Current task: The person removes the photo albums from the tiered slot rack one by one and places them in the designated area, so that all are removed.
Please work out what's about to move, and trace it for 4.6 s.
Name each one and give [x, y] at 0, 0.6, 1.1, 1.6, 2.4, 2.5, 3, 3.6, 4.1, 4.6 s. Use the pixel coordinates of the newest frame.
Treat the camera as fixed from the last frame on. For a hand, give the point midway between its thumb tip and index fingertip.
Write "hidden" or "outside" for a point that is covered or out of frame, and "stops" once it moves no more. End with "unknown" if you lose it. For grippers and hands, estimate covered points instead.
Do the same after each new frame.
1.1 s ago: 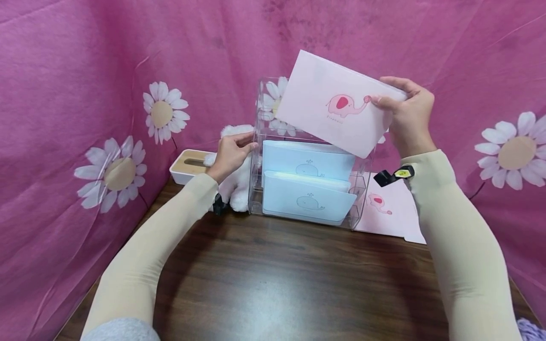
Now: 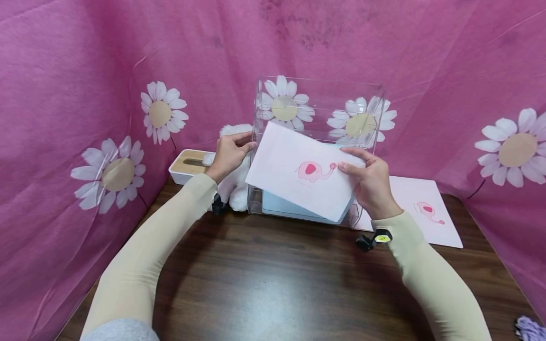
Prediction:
pink elephant photo album: hidden [281, 216] [269, 233] [258, 242] [237, 248] [233, 249] [226, 251] stops

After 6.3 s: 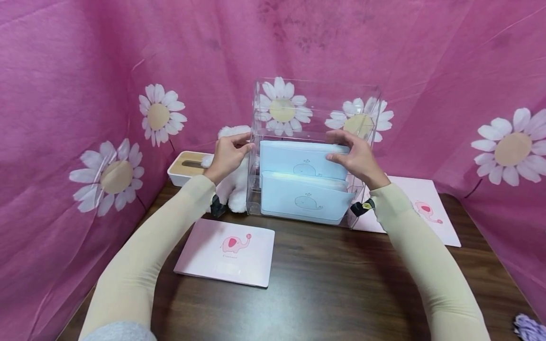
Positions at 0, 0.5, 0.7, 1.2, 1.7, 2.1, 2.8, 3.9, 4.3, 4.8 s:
blue whale photo album: [305, 165] [304, 165] [303, 166] [299, 166] [298, 166] [298, 165] [299, 165] [310, 150] [318, 140] [326, 140]
right hand: [333, 143] [334, 145] [332, 149] [325, 152] [324, 152] [325, 152] [325, 149] [342, 132] [355, 122] [367, 122]

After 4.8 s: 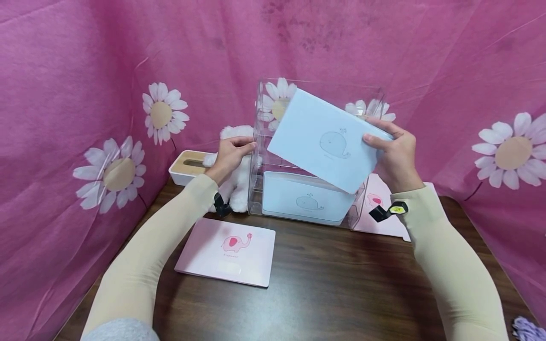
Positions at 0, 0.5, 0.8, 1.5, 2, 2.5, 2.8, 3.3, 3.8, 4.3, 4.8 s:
blue whale photo album: [329, 141] [331, 155] [330, 165] [324, 200] [323, 226] [326, 239] [328, 244] [327, 255] [327, 260] [326, 263] [320, 266]
right hand: [370, 124] [373, 139] [372, 150] [361, 182] [357, 204] [357, 216] [357, 221] [356, 230] [354, 235] [349, 238] [344, 242]

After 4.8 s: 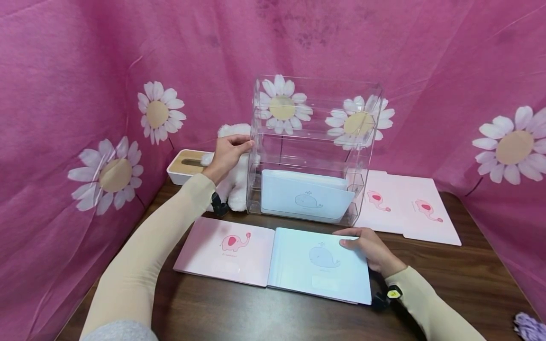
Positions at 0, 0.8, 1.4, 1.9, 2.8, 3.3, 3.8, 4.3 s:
right hand: [343, 240] [341, 242] [341, 241] [344, 237] [353, 215] [361, 196] [351, 183] [343, 178]

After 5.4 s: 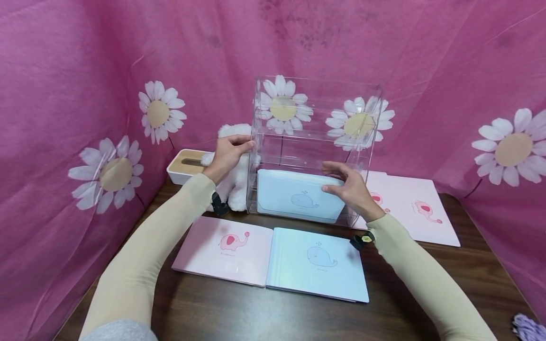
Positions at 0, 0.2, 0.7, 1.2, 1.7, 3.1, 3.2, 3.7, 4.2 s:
right hand: [327, 175] [326, 176] [321, 179] [319, 183] [318, 183] [319, 180] [320, 179] [327, 174] [336, 172]

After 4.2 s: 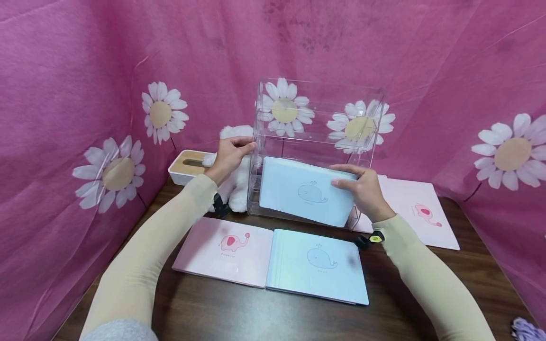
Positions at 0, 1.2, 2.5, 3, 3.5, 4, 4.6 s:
blue whale photo album: [308, 191] [349, 211] [418, 240] [433, 267] [427, 274] [411, 274] [411, 275]
right hand: [337, 174] [387, 193] [466, 224] [475, 243] [458, 247] [429, 245] [425, 246]

